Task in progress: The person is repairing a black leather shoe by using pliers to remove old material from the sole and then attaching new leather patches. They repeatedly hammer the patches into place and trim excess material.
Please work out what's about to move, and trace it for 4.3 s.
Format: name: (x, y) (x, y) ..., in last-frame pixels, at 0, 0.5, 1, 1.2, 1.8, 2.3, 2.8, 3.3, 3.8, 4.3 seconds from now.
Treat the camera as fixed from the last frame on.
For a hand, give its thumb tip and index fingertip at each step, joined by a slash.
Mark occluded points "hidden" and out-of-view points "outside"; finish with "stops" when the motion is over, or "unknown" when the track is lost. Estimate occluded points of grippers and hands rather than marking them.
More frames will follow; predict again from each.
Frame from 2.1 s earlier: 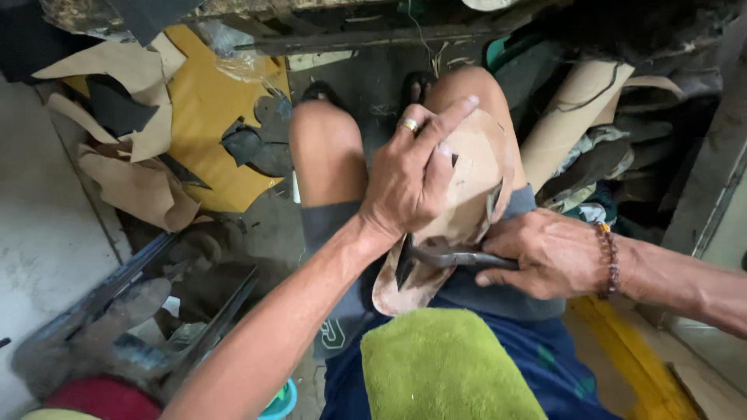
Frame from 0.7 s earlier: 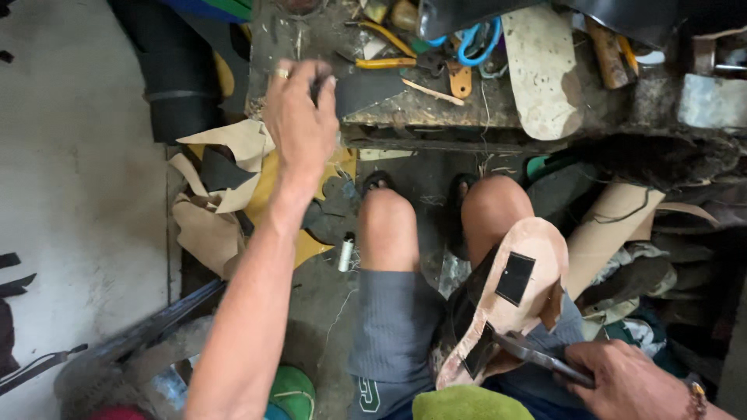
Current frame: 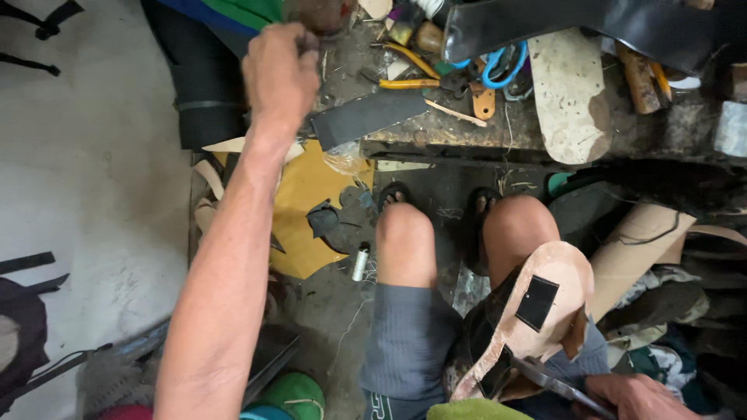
black leather shoe with tan sole on a last: (525, 323) (521, 321) (517, 323) (512, 325) (515, 355) (518, 350) (520, 351) (522, 339) (517, 336) (514, 335)
metal lasting pliers: (558, 386) (553, 385) (549, 386) (544, 383) (536, 382) (535, 382) (540, 381) (568, 392) (552, 381) (549, 386)
left hand: (320, 56)/(323, 47) (337, 70)/(329, 68) (350, 136)/(351, 139) (418, 273)/(426, 279) (476, 371)/(474, 357) (488, 370)/(485, 366) (487, 364)/(487, 351) (495, 352)/(484, 325) (492, 347)/(474, 316) (492, 346)/(470, 313)
right hand: (579, 412)/(595, 416) (577, 412)/(598, 414) (571, 412)/outside (565, 411)/(599, 419) (558, 415)/outside (558, 416)/outside (560, 415)/outside outside outside outside

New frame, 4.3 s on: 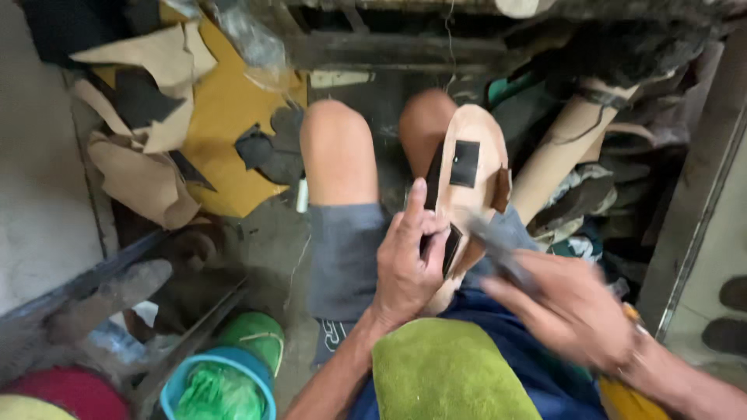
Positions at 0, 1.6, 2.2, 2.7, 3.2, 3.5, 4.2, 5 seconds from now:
black leather shoe with tan sole on a last: (465, 203) (466, 201) (463, 209) (462, 203) (444, 199) (443, 199) (444, 194) (464, 176)
metal lasting pliers: (498, 252) (492, 253) (512, 249) (556, 227) (491, 288) (475, 284) (445, 268) (474, 287)
left hand: (442, 222)/(418, 184) (452, 248)/(424, 206) (453, 250)/(422, 203) (455, 260)/(420, 208) (435, 277)/(399, 228) (433, 280)/(395, 224) (410, 157)/(412, 143) (428, 170)/(422, 142)
right hand: (492, 284)/(523, 295) (520, 276)/(556, 284) (507, 284)/(541, 297) (525, 280)/(545, 298) (496, 328)/(531, 332) (481, 319)/(522, 319) (454, 297)/(486, 301) (491, 317)/(506, 316)

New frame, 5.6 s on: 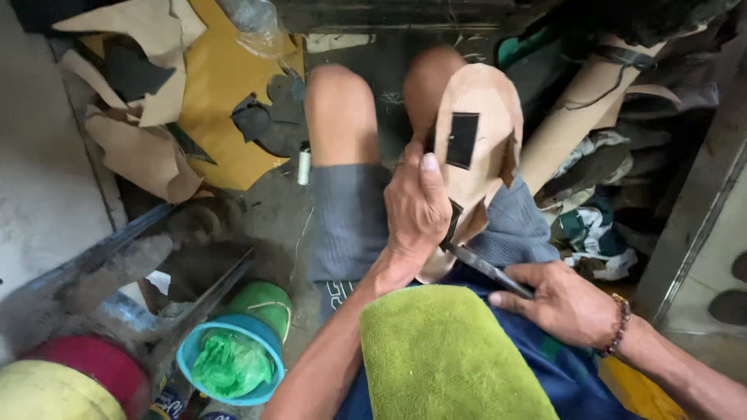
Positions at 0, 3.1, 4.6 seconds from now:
black leather shoe with tan sole on a last: (469, 173) (476, 188) (476, 185)
left hand: (424, 164)/(422, 139) outside (440, 244)/(443, 238)
right hand: (493, 304)/(514, 313) (519, 281)/(529, 283) (493, 302)/(529, 309)

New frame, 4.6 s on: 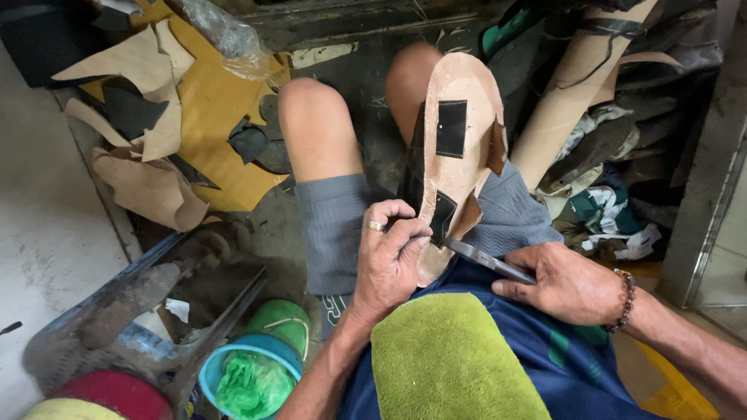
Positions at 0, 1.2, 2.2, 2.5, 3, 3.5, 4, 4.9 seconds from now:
black leather shoe with tan sole on a last: (453, 169) (443, 164) (433, 170) (429, 171) (429, 170) (411, 173) (365, 159) (392, 143)
metal lasting pliers: (490, 262) (502, 257) (460, 265) (559, 254) (457, 264) (551, 193) (532, 208) (520, 116)
left hand: (424, 234)/(427, 228) (413, 233)/(418, 229) (419, 250)/(365, 191) (420, 252)/(356, 196) (420, 255)/(354, 194) (381, 158)/(367, 149) (305, 131)/(293, 80) (380, 134)/(389, 103)
right hand: (492, 289)/(530, 292) (490, 298)/(493, 294) (456, 307)/(432, 255) (528, 312)/(523, 295) (452, 303)/(465, 300) (534, 227)/(536, 248) (511, 254)/(508, 263) (471, 164)/(502, 178)

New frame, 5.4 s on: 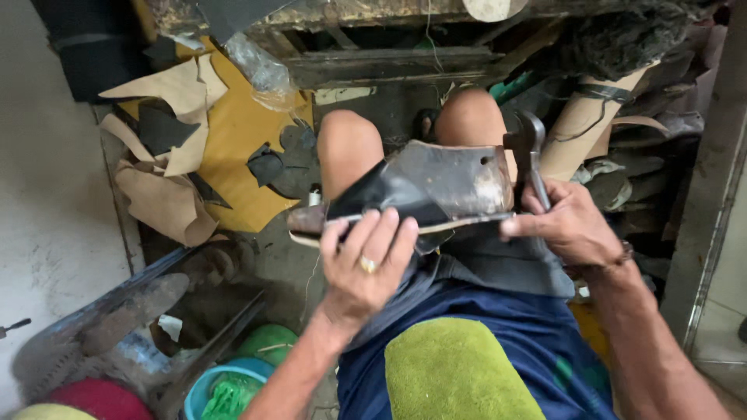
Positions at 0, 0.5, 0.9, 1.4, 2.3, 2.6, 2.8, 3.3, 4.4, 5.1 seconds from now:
black leather shoe with tan sole on a last: (409, 196) (403, 232) (407, 235) (411, 253) (396, 235) (393, 228) (393, 216) (381, 186) (375, 185) (372, 177)
metal lasting pliers: (531, 161) (528, 153) (526, 158) (538, 184) (523, 161) (516, 159) (520, 154) (527, 134) (404, 226) (396, 200)
left hand: (407, 234)/(412, 225) (382, 274)/(361, 241) (401, 265)/(386, 210) (418, 288)/(391, 243) (327, 285)/(302, 249) (374, 290)/(345, 245) (377, 273)/(358, 232) (347, 217)/(331, 188) (323, 189)/(333, 177) (347, 149)/(340, 155)
right hand: (503, 230)/(548, 213) (490, 217)/(536, 206) (489, 225)/(533, 212) (504, 253)/(542, 236) (488, 215)/(534, 214) (482, 206)/(523, 211) (487, 193)/(523, 203) (488, 167)/(491, 177) (401, 263)/(403, 259) (390, 227)/(410, 239)

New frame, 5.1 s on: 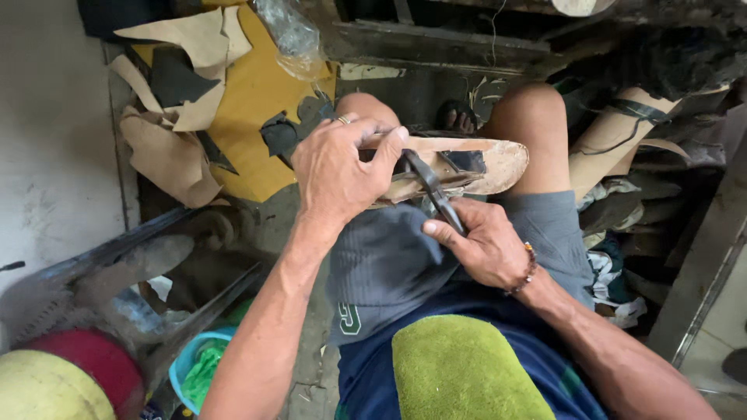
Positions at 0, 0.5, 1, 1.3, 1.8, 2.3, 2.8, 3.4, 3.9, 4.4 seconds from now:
black leather shoe with tan sole on a last: (423, 167) (434, 139) (441, 153) (438, 150) (437, 138) (434, 153) (433, 159) (421, 153) (426, 147) (430, 150)
metal lasting pliers: (435, 194) (425, 173) (448, 192) (417, 206) (414, 199) (404, 215) (459, 279) (454, 265) (436, 221) (446, 245)
left hand: (404, 133)/(391, 138) (413, 103)/(400, 115) (402, 150)/(395, 165) (374, 150)/(385, 154) (377, 136)/(383, 140) (382, 164)/(374, 161) (406, 231)/(380, 195) (393, 217)/(383, 186) (376, 167)/(377, 164) (381, 188)/(382, 181)
right hand: (426, 221)/(444, 236) (420, 196)/(443, 210) (454, 217)/(477, 223) (419, 240)/(444, 250) (409, 221)/(430, 234) (384, 233)/(404, 247) (457, 308)/(474, 311) (451, 284)/(469, 291) (439, 240)/(457, 247) (449, 269)/(471, 277)

